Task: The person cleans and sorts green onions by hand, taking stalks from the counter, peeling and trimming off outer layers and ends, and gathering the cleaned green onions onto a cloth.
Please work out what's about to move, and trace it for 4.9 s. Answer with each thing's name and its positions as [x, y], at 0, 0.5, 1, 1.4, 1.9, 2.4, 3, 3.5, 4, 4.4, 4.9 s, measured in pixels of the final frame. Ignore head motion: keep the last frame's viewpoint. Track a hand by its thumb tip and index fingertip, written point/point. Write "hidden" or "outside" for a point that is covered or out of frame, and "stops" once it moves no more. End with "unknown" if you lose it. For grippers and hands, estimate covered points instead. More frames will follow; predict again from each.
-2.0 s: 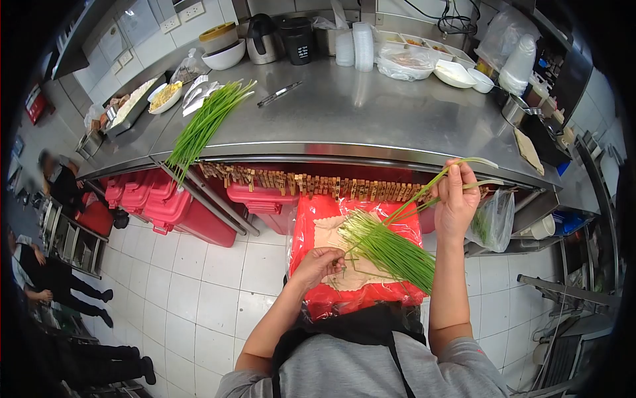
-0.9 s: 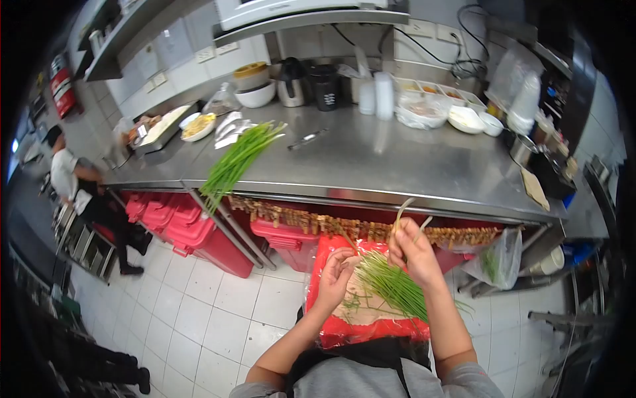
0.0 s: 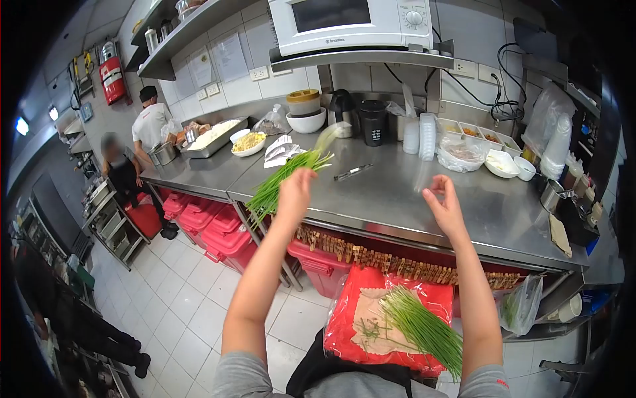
bunch of green onions: [279, 182] [286, 181] [290, 178] stops
single green onion stalk: hidden hidden hidden hidden hidden hidden hidden hidden [290, 141] [383, 203] [403, 224]
left hand: [310, 174]/[314, 179] [315, 176]/[296, 165] [298, 169]/[299, 163] [299, 169]/[300, 167] [303, 167]/[300, 165] [299, 159]/[295, 159] [292, 149]/[289, 152] [291, 145]/[289, 145] [302, 121]/[305, 121] [376, 168]/[379, 164] [391, 198]/[388, 185]
right hand: [426, 195]/[435, 184] [428, 202]/[431, 199] [427, 205]/[429, 204] stops

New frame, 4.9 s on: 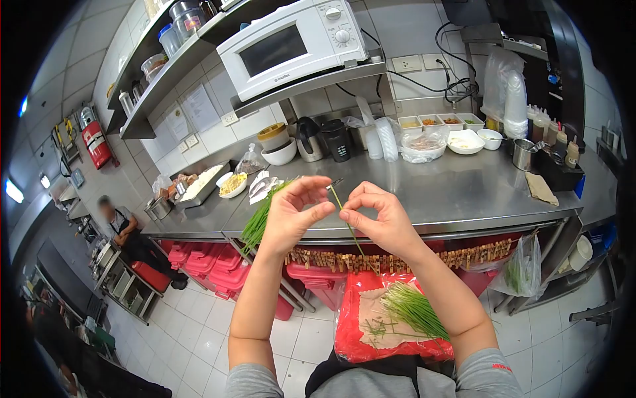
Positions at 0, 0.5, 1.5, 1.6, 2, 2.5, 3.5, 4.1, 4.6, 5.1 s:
bunch of green onions: [258, 219] [258, 219] [258, 219] [258, 219] [258, 219] [258, 219] [258, 219] [258, 219] [258, 219] [274, 200]
single green onion stalk: [348, 221] [355, 234] [358, 242] [358, 241] [356, 244] [348, 230] [363, 208] [367, 208] [324, 202] hidden
left hand: [331, 203]/[328, 193] [314, 193]/[315, 185] [337, 228]/[334, 223] [331, 218]/[328, 215] [335, 224]/[332, 220] [338, 229]/[356, 240] [342, 251]/[353, 241] [359, 266]/[370, 271] [325, 221]/[335, 226] [294, 208]/[263, 190]
right hand: [343, 217]/[348, 217] [352, 231]/[356, 231] [352, 238]/[356, 237] [352, 239]/[356, 237] [352, 241]/[357, 241] [350, 225]/[347, 224] [366, 196]/[361, 197] [366, 205]/[366, 201] [346, 213]/[345, 206] [391, 198]/[397, 190]

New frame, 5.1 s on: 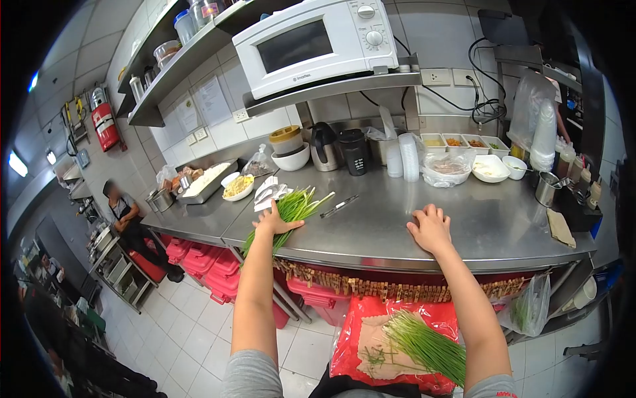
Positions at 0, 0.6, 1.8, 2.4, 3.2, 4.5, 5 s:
bunch of green onions: [281, 214] [264, 216] [266, 226] stops
left hand: [302, 224]/[270, 199] [283, 210]/[264, 199] [331, 226]/[314, 212] [329, 234]/[318, 223] [325, 235]/[317, 223] [383, 338]/[384, 328] [385, 338]/[385, 332]
right hand: [411, 226]/[417, 218] [411, 226]/[416, 217] [412, 227]/[416, 219] [416, 245]/[422, 233] [408, 333]/[408, 326] [402, 336]/[402, 335] [405, 343]/[404, 341]

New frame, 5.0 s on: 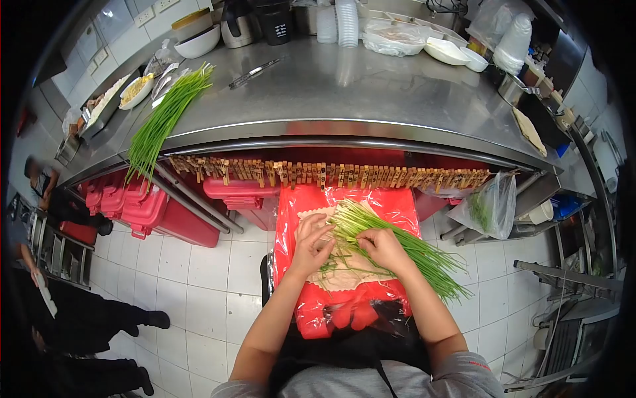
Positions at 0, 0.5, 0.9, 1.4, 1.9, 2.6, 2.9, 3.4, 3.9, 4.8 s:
few green onion stalks: [358, 242] [353, 242] [377, 230] [351, 240] [336, 242] stops
left hand: [334, 238]/[334, 229] [329, 236]/[329, 234] [305, 225]/[309, 225] [335, 244]/[338, 236] [327, 238]/[329, 234] stops
right hand: [361, 242]/[359, 239] [359, 243]/[358, 242] [386, 232]/[384, 233] [355, 240]/[352, 243] [342, 245]/[342, 239] [339, 243]/[339, 241] [341, 242]/[338, 242] [347, 236]/[347, 234] [337, 245]/[337, 238] [339, 222]/[335, 223]

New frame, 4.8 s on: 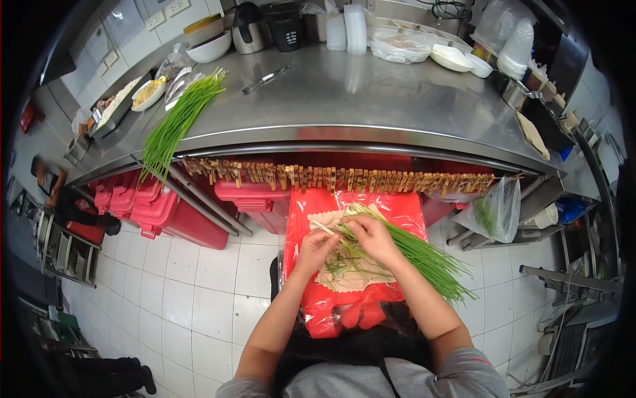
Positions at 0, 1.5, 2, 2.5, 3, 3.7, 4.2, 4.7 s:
few green onion stalks: [346, 241] [356, 223] [370, 205] [373, 206] [367, 208] [366, 209] [364, 212] [359, 204]
left hand: [337, 238]/[338, 238] [347, 225]/[351, 220] [349, 261]/[350, 260] [346, 218]/[358, 192] [353, 210]/[366, 210] [357, 213]/[361, 204] [359, 215]/[360, 208] [357, 216]/[356, 212]
right hand: [348, 224]/[345, 225] [355, 185]/[346, 191] [376, 167]/[363, 170] [381, 159]/[367, 166] [378, 163]/[364, 169] [371, 167]/[359, 170] [364, 172]/[355, 177] [353, 179]/[354, 182]

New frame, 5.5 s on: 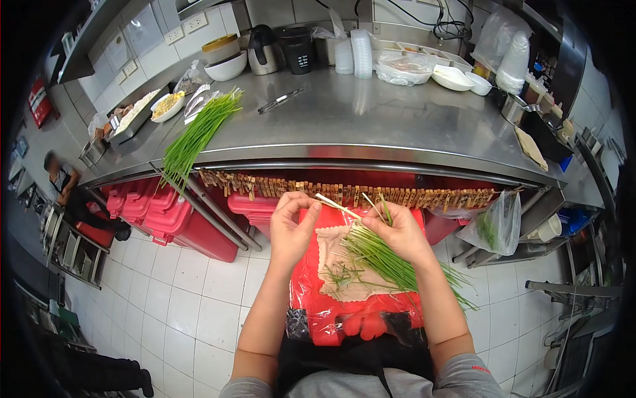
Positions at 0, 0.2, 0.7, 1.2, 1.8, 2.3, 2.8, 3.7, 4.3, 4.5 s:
few green onion stalks: [383, 223] [394, 225] [395, 228] [396, 233] [412, 232] [402, 216] [376, 216] [376, 215] [393, 213] [363, 221]
left hand: [318, 206]/[317, 206] [298, 201]/[297, 202] [352, 236]/[351, 227] [356, 223]/[358, 222] [336, 235]/[341, 227] [347, 204]/[355, 208] [365, 220]/[369, 220] [365, 223]/[371, 221] [348, 215]/[351, 215] [338, 200]/[341, 199]
right hand: [365, 220]/[368, 224] [378, 224]/[381, 227] [382, 231]/[385, 233] [376, 236]/[378, 237] [390, 234]/[392, 236] [386, 208]/[372, 211] [382, 177]/[367, 189] [389, 168]/[376, 183] [395, 169]/[385, 181] [346, 211]/[344, 216]

